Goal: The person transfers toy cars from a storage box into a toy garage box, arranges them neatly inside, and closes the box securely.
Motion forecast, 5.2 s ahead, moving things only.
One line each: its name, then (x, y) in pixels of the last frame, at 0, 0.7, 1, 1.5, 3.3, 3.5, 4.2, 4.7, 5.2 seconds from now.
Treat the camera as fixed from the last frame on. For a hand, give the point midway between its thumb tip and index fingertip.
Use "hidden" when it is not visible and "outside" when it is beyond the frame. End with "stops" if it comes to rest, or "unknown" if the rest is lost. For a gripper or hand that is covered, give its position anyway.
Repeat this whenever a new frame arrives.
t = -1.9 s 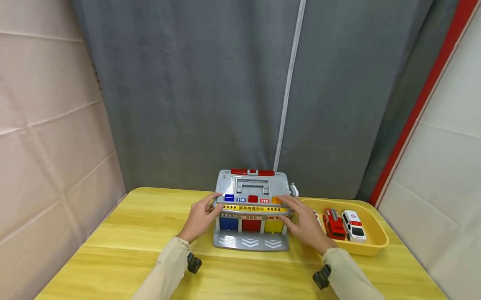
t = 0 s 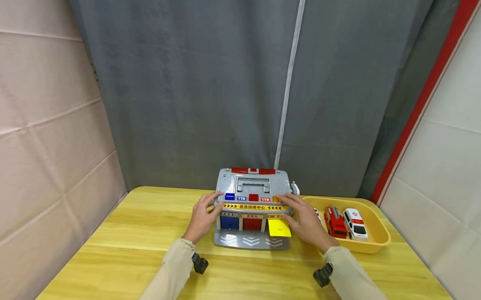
white toy ambulance: (355, 224) (355, 224) (355, 224) (355, 224) hidden (352, 218) (359, 211) (356, 212) (339, 215)
right hand: (279, 207) (282, 207) (295, 204) (322, 208) unknown

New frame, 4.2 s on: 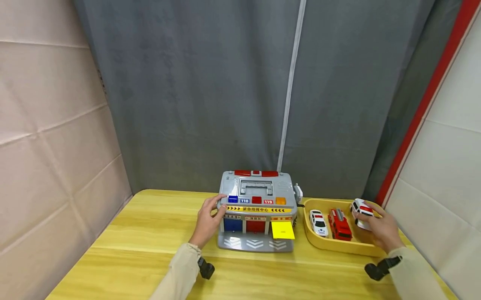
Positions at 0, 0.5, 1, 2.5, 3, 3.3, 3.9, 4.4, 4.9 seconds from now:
white toy ambulance: (362, 213) (360, 214) (342, 217) (306, 239) (299, 245) (291, 249) (281, 247) (280, 242) hidden
right hand: (362, 209) (364, 205) (348, 213) (310, 238) (304, 246) (296, 248) (287, 250) (287, 245) (281, 246)

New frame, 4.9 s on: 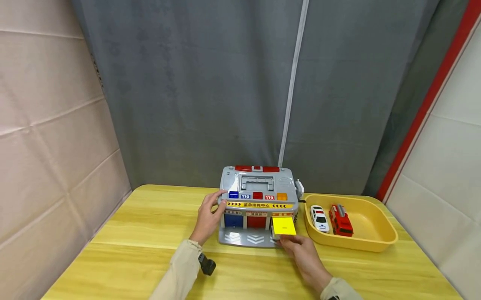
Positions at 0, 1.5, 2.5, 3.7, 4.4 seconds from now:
right hand: (282, 241) (287, 211) (283, 206) (280, 207) (260, 207)

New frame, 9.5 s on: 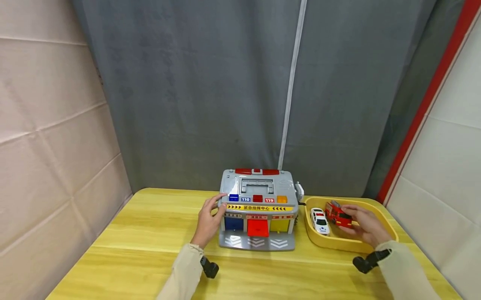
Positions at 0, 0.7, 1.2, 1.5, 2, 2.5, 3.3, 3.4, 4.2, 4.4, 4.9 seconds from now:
red toy fire truck: (338, 214) (333, 213) (326, 217) (322, 220) (317, 225) (309, 234) (296, 243) (294, 244) (274, 248) (270, 248) (262, 249)
right hand: (342, 206) (337, 210) (330, 217) (326, 222) (322, 229) (316, 240) (301, 250) (299, 251) (276, 252) (272, 252) (263, 248)

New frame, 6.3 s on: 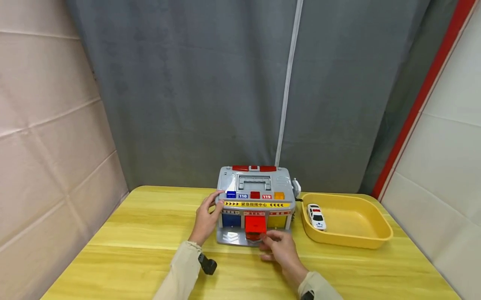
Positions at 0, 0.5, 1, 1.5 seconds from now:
right hand: (260, 239) (257, 242) (270, 228) (263, 212)

